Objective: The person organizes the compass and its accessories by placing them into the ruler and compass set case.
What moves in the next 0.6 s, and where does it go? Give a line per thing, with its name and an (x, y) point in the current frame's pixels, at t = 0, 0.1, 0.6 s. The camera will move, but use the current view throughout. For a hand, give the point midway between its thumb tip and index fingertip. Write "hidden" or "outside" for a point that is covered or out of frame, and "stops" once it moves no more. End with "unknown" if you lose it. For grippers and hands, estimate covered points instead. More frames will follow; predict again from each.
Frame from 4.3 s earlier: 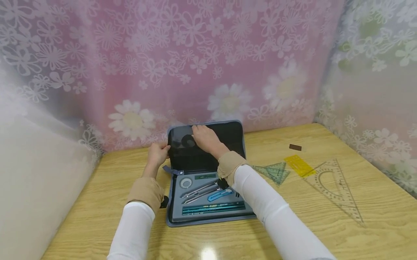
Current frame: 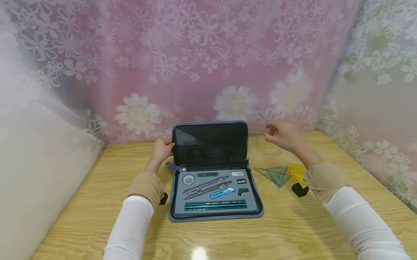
large clear set square with protractor: (267, 145) (257, 137) (227, 127)
right hand: (269, 132) (262, 130) (240, 116)

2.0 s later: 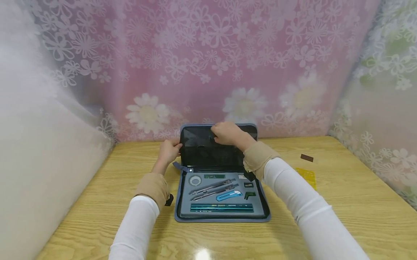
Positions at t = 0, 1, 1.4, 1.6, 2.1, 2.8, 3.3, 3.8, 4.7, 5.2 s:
right hand: (219, 135) (216, 140) (217, 137) (220, 138) (220, 142) (248, 142) (308, 170) (309, 180) stops

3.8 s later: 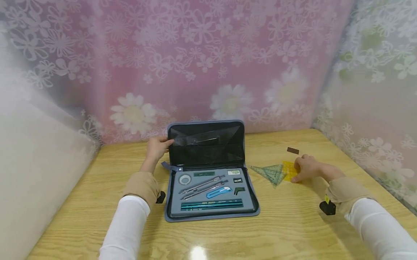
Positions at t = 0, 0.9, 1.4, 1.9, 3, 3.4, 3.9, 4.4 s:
yellow stencil template: (291, 171) (292, 173) (292, 174) (296, 180) (232, 133) (230, 139) (233, 151) (233, 150)
right hand: (297, 175) (296, 174) (295, 177) (295, 169) (239, 127) (235, 138) (237, 141) (268, 146)

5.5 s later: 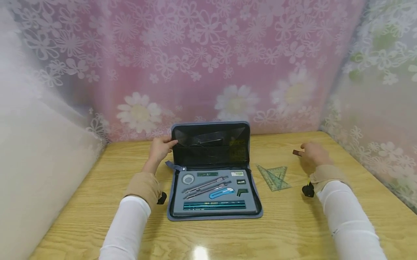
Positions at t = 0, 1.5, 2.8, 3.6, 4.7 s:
small brown rectangular strip: (298, 153) (260, 132) (236, 139) (240, 141) hidden
right hand: (303, 150) (269, 133) (241, 137) (243, 140) (269, 160)

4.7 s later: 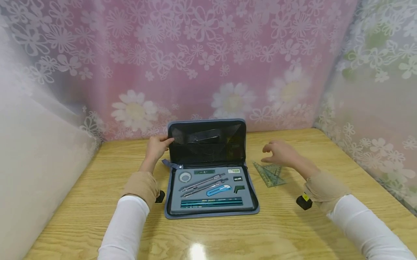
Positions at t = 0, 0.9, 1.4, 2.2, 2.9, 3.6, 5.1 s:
long green set square: (268, 176) (264, 173) (263, 155) (208, 136) (206, 145) (210, 150) hidden
right hand: (265, 157) (273, 178) (273, 152) (219, 129) (214, 143) (227, 144) (272, 173)

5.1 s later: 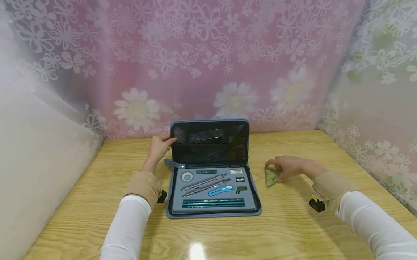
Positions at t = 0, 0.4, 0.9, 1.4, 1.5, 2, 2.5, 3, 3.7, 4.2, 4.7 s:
blue zippered compass set case: (212, 168) (212, 168) (212, 168) (212, 168) (212, 168) (212, 168) (212, 168) (212, 168) (212, 168) (212, 170) (213, 185)
small green set square: (271, 176) (271, 176) (270, 174) (270, 158) (267, 149) (228, 134) (217, 138) (214, 145) hidden hidden hidden
left hand: (179, 137) (180, 137) (180, 137) (180, 137) (180, 137) (180, 138) (180, 138) (180, 138) (180, 139) (180, 139) (179, 166)
right hand: (275, 174) (275, 175) (276, 171) (275, 155) (272, 145) (237, 128) (225, 132) (220, 143) (242, 120) (248, 130) (254, 165)

